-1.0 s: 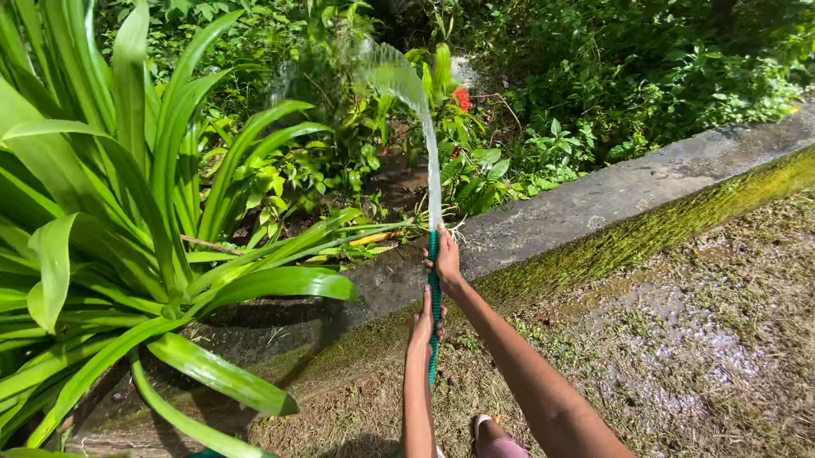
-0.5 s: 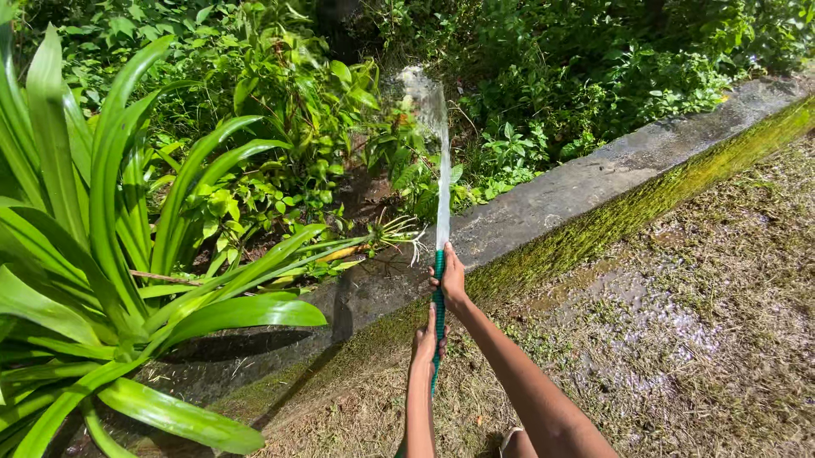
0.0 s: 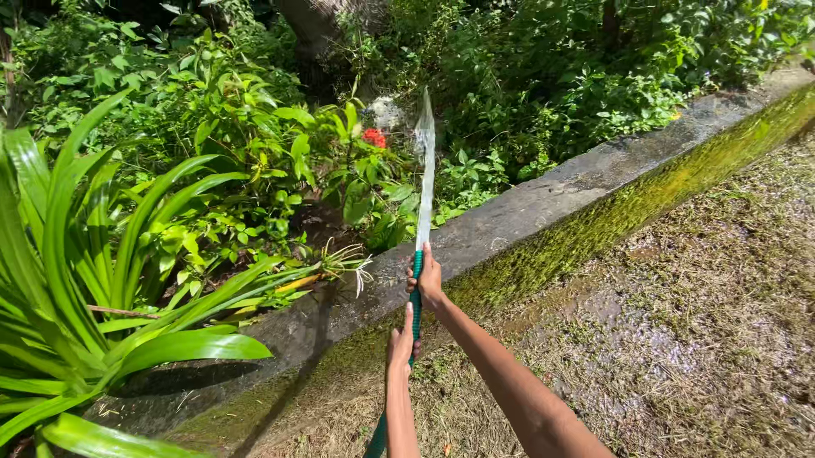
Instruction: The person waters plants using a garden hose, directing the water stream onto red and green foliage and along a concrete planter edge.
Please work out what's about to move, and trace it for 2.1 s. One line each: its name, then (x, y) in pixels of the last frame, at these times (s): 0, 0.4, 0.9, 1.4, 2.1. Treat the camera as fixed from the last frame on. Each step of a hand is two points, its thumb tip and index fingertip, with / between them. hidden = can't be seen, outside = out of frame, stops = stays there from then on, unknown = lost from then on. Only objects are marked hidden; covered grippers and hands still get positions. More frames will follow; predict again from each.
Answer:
green ribbed garden hose: (415, 324) (445, 322) (457, 287) (617, 150) (623, 214)
left hand: (409, 308)/(416, 335) (458, 334)/(453, 334) (448, 373)/(438, 383) (585, 254)/(573, 258) (641, 255)/(635, 265)
right hand: (428, 243)/(412, 259) (461, 218)/(451, 235) (483, 167)/(472, 186) outside/(651, 15) (601, 118)/(602, 104)

